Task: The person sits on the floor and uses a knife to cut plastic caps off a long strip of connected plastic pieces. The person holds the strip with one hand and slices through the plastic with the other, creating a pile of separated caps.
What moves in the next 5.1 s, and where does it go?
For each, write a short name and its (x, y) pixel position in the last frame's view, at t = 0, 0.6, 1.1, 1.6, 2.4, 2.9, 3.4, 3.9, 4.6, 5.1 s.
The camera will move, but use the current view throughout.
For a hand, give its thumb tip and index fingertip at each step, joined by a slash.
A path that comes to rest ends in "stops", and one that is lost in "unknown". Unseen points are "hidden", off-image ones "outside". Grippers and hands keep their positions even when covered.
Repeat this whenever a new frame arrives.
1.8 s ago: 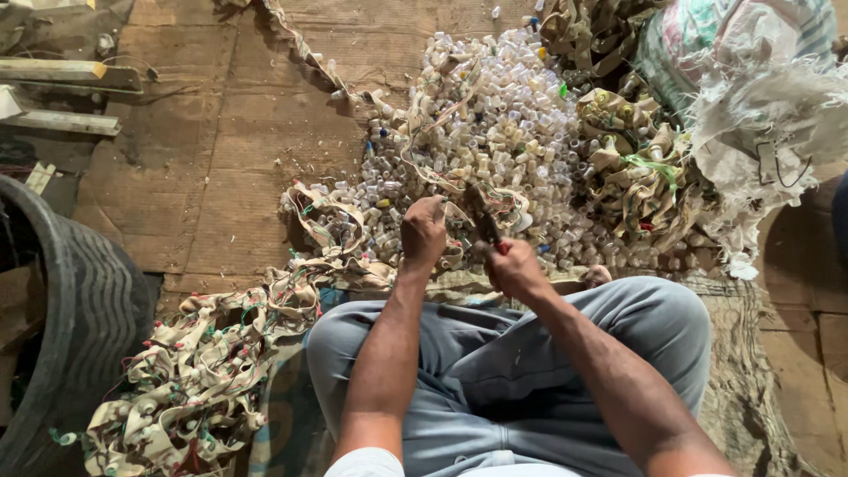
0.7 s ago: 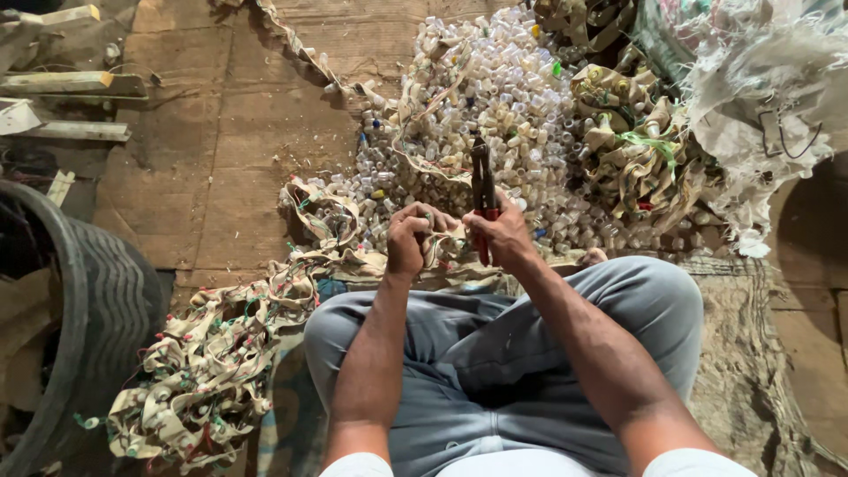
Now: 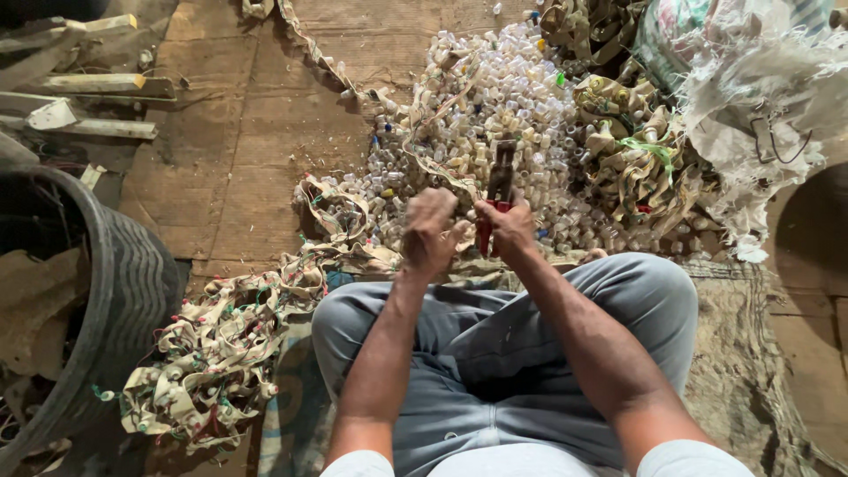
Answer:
red-handled cutting pliers: (498, 191) (497, 193) (480, 217) (474, 237) (460, 241) (472, 236) (489, 207) (501, 191) (509, 186) (515, 193)
long beige strip with plastic caps: (464, 196) (466, 198) (444, 192) (434, 187) (433, 183) (439, 182) (442, 184) (467, 195) (462, 199) (484, 194)
left hand: (464, 222)/(452, 198) (460, 216)/(461, 213) (439, 203)/(441, 204) (429, 204)/(434, 217) (433, 210)/(425, 212) (432, 203)/(425, 206) (411, 195)/(406, 205) (423, 199)/(452, 208) (447, 217)/(438, 194) (469, 224)/(461, 206)
right hand: (478, 201)/(489, 194) (481, 200)/(487, 200) (480, 242)/(479, 236) (489, 263)/(475, 240) (464, 264)/(458, 255) (463, 251)/(476, 268) (477, 234)/(484, 219) (489, 209)/(492, 196) (486, 211)/(502, 195) (489, 206)/(498, 222)

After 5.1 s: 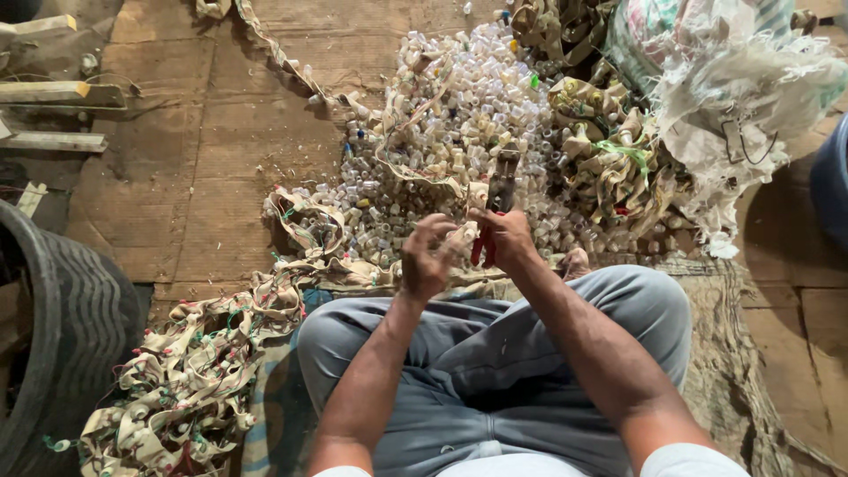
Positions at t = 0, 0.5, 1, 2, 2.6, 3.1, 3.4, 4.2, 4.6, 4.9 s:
red-handled cutting pliers: (500, 199) (480, 199) (472, 196) (492, 209) (475, 198) (462, 228) (458, 230) stops
long beige strip with plastic caps: (469, 201) (449, 206) (446, 198) (441, 200) (438, 196) (423, 186) stops
left hand: (455, 234)/(446, 215) (437, 226)/(433, 233) (448, 231)/(447, 212) (441, 214)/(442, 213) (429, 205)/(428, 203) (418, 195)/(415, 194) (417, 195)/(414, 195) (418, 195)/(416, 195) (420, 200)/(419, 198) (418, 200)/(420, 201)
right hand: (474, 213)/(483, 229) (454, 225)/(480, 194) (456, 219)/(470, 195) (474, 213)/(488, 200) (473, 220)/(470, 223) (477, 258)/(471, 238) (475, 262)/(468, 230) (473, 268)/(460, 240) (484, 258)/(462, 222) (481, 261)/(462, 220)

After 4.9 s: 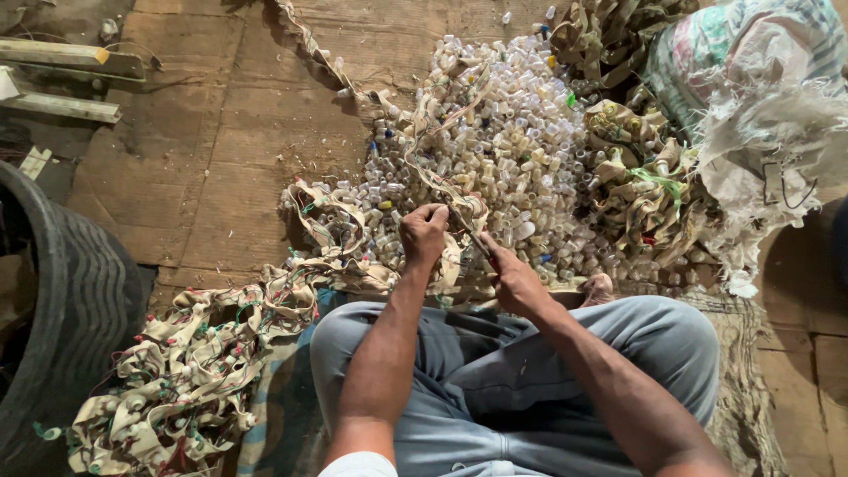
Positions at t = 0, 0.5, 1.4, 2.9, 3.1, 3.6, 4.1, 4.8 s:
red-handled cutting pliers: (477, 242) (477, 245) (491, 227) (514, 216) (524, 206) (520, 208) (496, 224) (480, 242)
long beige strip with plastic caps: (450, 196) (453, 197) (449, 196) (468, 219) (462, 208) (465, 210) (442, 195) (435, 191)
left hand: (443, 207)/(445, 208) (444, 205)/(445, 203) (433, 201)/(438, 199) (468, 241)/(465, 226) (460, 234)/(459, 217) (475, 239)/(477, 230) (449, 215)/(446, 209) (448, 213)/(443, 210)
right hand: (502, 276)/(487, 232) (475, 266)/(480, 263) (482, 255)/(479, 265) (481, 237)/(507, 217) (489, 230)/(507, 219) (492, 220)/(501, 221) (491, 244)/(494, 225) (496, 269)/(487, 240)

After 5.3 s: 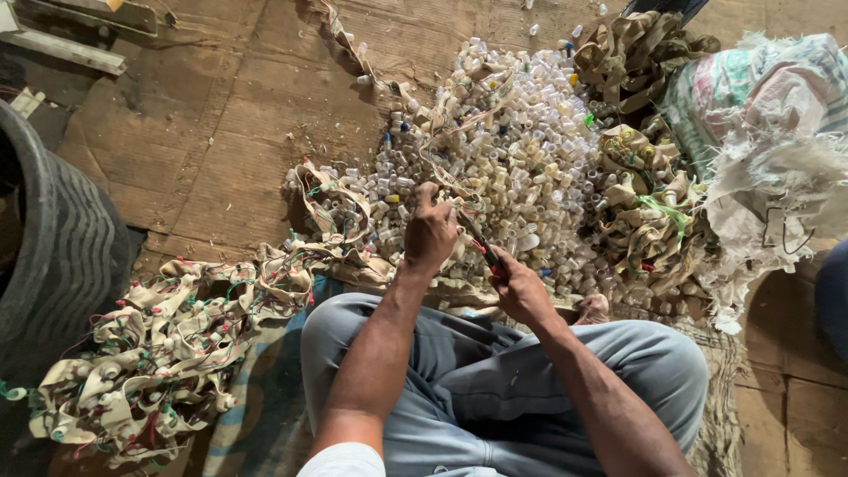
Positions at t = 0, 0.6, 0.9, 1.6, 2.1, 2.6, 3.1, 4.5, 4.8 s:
red-handled cutting pliers: (481, 244) (481, 246) (482, 245) (499, 248) (516, 213) (541, 217) (536, 214) (523, 228) (534, 210)
long beige strip with plastic caps: (449, 188) (451, 189) (453, 191) (455, 193) (482, 215) (483, 218) (470, 211) (452, 196) (452, 192)
left hand: (454, 211)/(452, 203) (450, 216)/(446, 225) (452, 213)/(453, 218) (457, 223)/(458, 216) (485, 249)/(480, 253) (494, 237)/(482, 212) (491, 233)/(490, 223) (464, 210)/(462, 208) (463, 209)/(460, 205)
right hand: (494, 278)/(493, 245) (497, 278)/(491, 244) (482, 272)/(478, 268) (491, 264)/(489, 277) (497, 237)/(509, 227) (517, 230)/(524, 222) (510, 228)/(516, 218) (504, 247)/(496, 245) (513, 262)/(511, 247)

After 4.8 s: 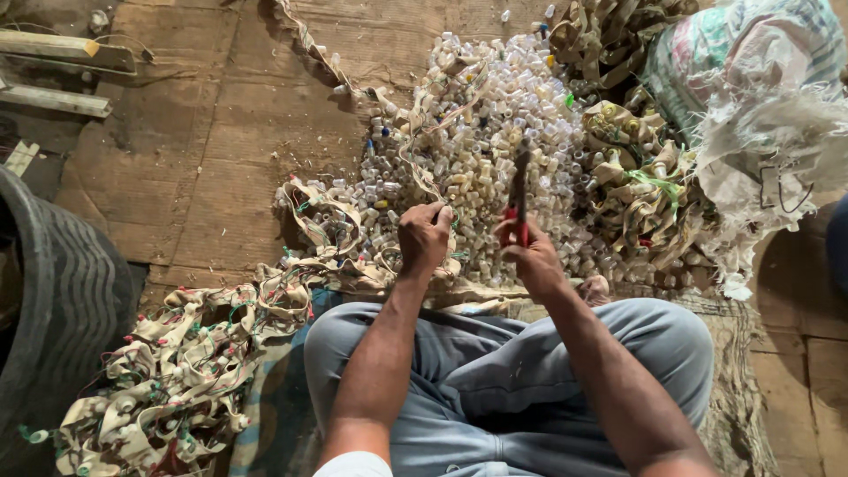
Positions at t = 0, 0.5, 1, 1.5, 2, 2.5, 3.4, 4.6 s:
red-handled cutting pliers: (518, 201) (473, 233) (473, 232) (472, 232) (492, 223) (491, 213) (524, 194) (502, 228)
long beige strip with plastic caps: (435, 193) (423, 187) (424, 188) (424, 187) (427, 196) (436, 193) (460, 202) (443, 195)
left hand: (448, 208)/(444, 205) (429, 199)/(425, 193) (440, 205)/(438, 199) (439, 202)/(436, 195) (419, 198)/(420, 192) (417, 202)/(429, 199) (433, 217)/(416, 192) (460, 214)/(456, 206)
right hand: (502, 256)/(499, 241) (500, 273)/(488, 265) (498, 274)/(487, 266) (478, 259)/(480, 265) (489, 242)/(485, 245) (485, 240)/(480, 233) (502, 224)/(516, 205) (496, 237)/(497, 245)

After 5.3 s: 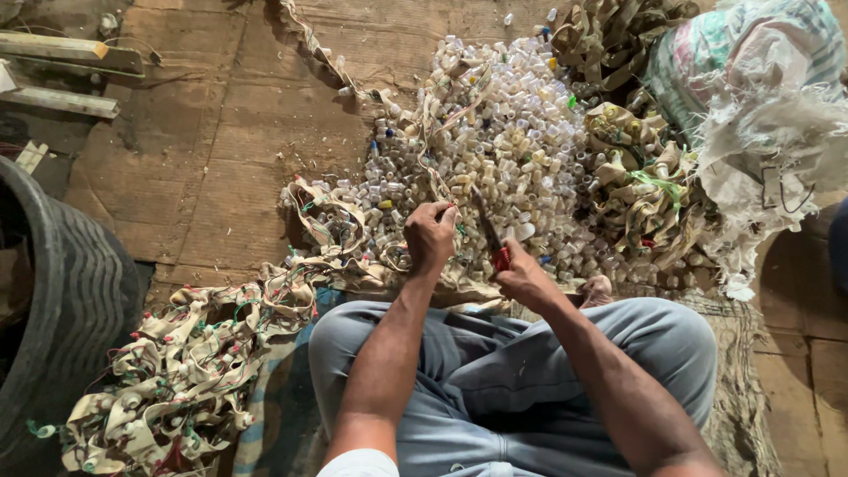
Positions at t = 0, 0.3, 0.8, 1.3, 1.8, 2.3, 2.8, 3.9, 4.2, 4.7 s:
red-handled cutting pliers: (492, 236) (479, 243) (480, 245) (476, 240) (473, 239) (475, 239) (473, 240) (479, 238) stops
long beige strip with plastic caps: (444, 195) (443, 192) (441, 194) (442, 191) (440, 189) (439, 189) (438, 189) (437, 188) (432, 189) (427, 187)
right hand: (492, 277)/(498, 261) (495, 279)/(495, 268) (503, 280)/(493, 263) (501, 275)/(490, 248) (494, 276)/(483, 268) (503, 271)/(491, 252) (494, 274)/(488, 266) (481, 254)/(495, 260) (507, 240)/(513, 245) (484, 259)/(489, 264)

